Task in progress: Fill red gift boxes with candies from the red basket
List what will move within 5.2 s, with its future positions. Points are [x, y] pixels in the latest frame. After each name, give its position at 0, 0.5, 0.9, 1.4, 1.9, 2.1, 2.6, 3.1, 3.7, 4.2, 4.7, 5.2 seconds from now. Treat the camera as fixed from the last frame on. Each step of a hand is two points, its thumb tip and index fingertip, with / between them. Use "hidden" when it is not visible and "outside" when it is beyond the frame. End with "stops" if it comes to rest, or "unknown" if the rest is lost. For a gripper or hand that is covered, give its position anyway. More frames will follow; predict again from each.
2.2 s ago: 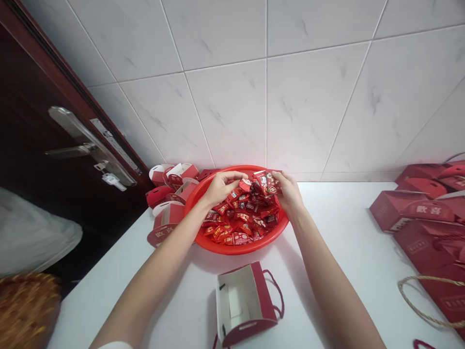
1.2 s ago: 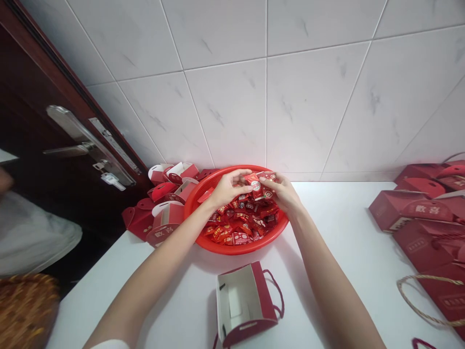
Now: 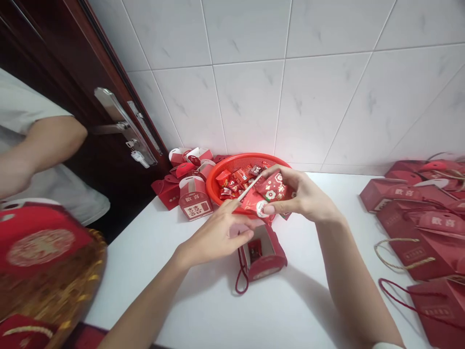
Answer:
dark red gift box with cord handles: [262, 254] [262, 257] [266, 259] [265, 259] [264, 257] [265, 255] [271, 260] [276, 266] [284, 267] [290, 260] [333, 256] [389, 253]
bunch of red wrapped candies: [267, 196] [253, 228] [263, 238] [261, 244] [259, 245] [267, 253] [267, 253] hidden hidden hidden hidden hidden
left hand: [252, 231]/[259, 230] [241, 265]/[257, 229] [240, 266]/[256, 226] [241, 264]/[256, 238] [239, 265]/[252, 219] [244, 262]/[255, 218] [266, 237]/[264, 217] [277, 238]/[274, 220] [281, 259]/[283, 242] [287, 257]/[287, 232] [323, 247]/[324, 234] [278, 262]/[282, 254]
right hand: [263, 211]/[260, 183] [251, 246]/[249, 229] [268, 241]/[257, 243] [264, 241]/[255, 242] [269, 244]/[248, 242] [277, 244]/[264, 240] [289, 274]/[289, 284] [287, 273]/[287, 288] [300, 252]/[300, 243] [305, 265]/[308, 243] [321, 256]/[322, 241] [387, 244]/[382, 233]

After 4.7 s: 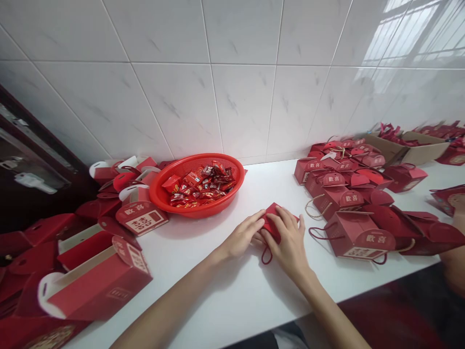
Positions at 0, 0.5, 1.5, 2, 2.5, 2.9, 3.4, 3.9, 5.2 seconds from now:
dark red gift box with cord handles: [275, 225] [310, 210] stops
red gift box with white interior: [100, 283] [100, 283] [158, 285] [171, 273] [188, 265] [221, 240] [222, 244] [223, 245] [216, 241]
left hand: [263, 220]/[267, 210] [228, 244]/[234, 238] [149, 262]/[149, 250] [158, 241]/[159, 241] [174, 242]/[177, 252] [201, 226]/[210, 220] [207, 241]/[201, 221] [206, 248]/[198, 226] [189, 202]/[192, 194]
right hand: [266, 228]/[265, 216] [306, 204]/[304, 198] [232, 210]/[226, 198] [173, 265]/[168, 242] [217, 241]/[202, 236] [238, 220]/[219, 230] [236, 246]/[242, 243] [244, 258]/[228, 233] [206, 171]/[209, 173]

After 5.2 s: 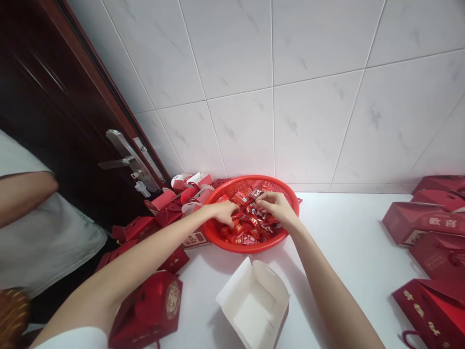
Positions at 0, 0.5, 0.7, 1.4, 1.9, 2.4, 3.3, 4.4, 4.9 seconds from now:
bunch of red and gold candy packets: [256, 197] [269, 193] [266, 194] [271, 198] [274, 191] [274, 189] [279, 188] [271, 188] [282, 186]
left hand: [234, 229]/[239, 218] [267, 202]/[268, 191] [264, 206]/[271, 197] unknown
right hand: [255, 203]/[257, 204] [264, 191]/[270, 188] [260, 194]/[266, 191] [271, 199]/[275, 190] [269, 191]/[274, 185] [271, 187]/[274, 183] [276, 186]/[280, 184] [265, 188]/[270, 184] [275, 187]/[283, 182]

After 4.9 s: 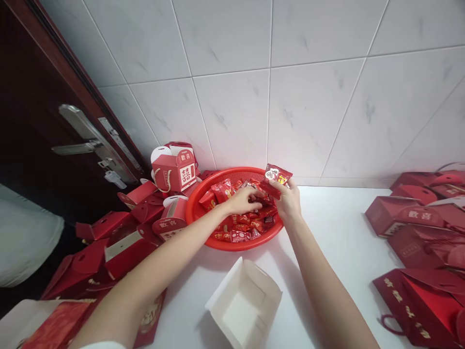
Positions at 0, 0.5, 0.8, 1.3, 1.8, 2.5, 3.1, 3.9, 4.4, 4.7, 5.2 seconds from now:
bunch of red and gold candy packets: [276, 179] [279, 179] [278, 180] [277, 179] [276, 180] [274, 180] [266, 180] [266, 183] [274, 180] stops
left hand: [261, 204]/[266, 198] [260, 205]/[264, 201] [250, 191]/[252, 196] [247, 199]/[256, 193] [250, 212]/[258, 210] [253, 174]/[252, 171] [258, 179]/[254, 167] [258, 174]/[265, 173] [255, 230]/[262, 225] [251, 239]/[253, 231] [249, 204]/[249, 205]
right hand: [269, 180]/[277, 175] [272, 180]/[281, 176] [271, 180]/[280, 176] [270, 180]/[278, 176] [269, 180]/[278, 176] [265, 182]/[275, 175] [260, 185]/[268, 176] [263, 177]/[265, 177] [269, 175]/[273, 176] stops

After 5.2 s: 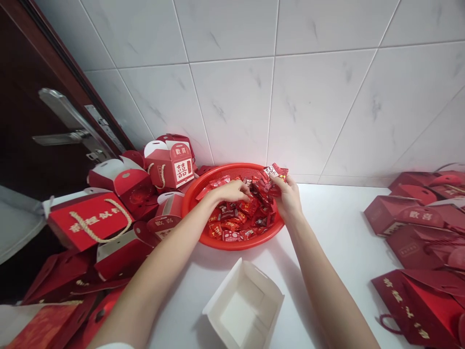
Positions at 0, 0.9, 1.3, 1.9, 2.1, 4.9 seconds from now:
bunch of red and gold candy packets: [274, 177] [273, 178] [272, 178] [271, 179] [270, 180] [251, 191]
left hand: [249, 202]/[249, 202] [234, 227]/[234, 219] [243, 193]/[248, 190] [238, 189]/[246, 178] [243, 189]/[247, 182] [236, 191]/[232, 183]
right hand: [269, 174]/[274, 173] [268, 174]/[272, 173] [268, 175]/[272, 173] [267, 175]/[271, 173] [266, 175]/[271, 173] [244, 200]/[251, 178]

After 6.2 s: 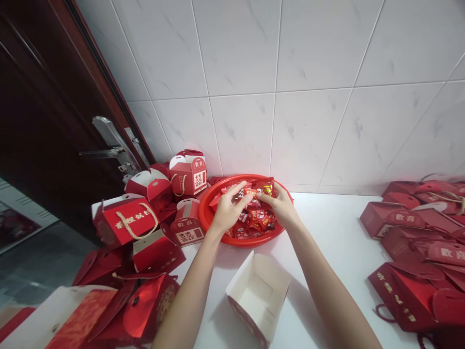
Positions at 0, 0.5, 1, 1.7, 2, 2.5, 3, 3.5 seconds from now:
red gift box with white interior: [258, 298] [258, 298] [258, 298] [258, 298] [258, 298] [261, 321] [257, 319] [253, 317]
bunch of red and gold candy packets: [258, 193] [257, 193] [256, 194] [257, 196] [258, 227] [252, 283] [256, 302] [253, 300]
left hand: [252, 194]/[249, 181] [248, 194]/[238, 169] [248, 194]/[245, 173] [244, 195]/[239, 170] [234, 216]/[235, 224] [241, 308]/[250, 301] [237, 346]/[248, 277] [235, 348]/[248, 272]
right hand: [255, 192]/[259, 184] [253, 191]/[257, 184] [253, 191]/[254, 183] [256, 195]/[256, 184] [262, 227]/[256, 207] [250, 291]/[245, 262] [261, 302]/[255, 301] [258, 296]/[259, 305]

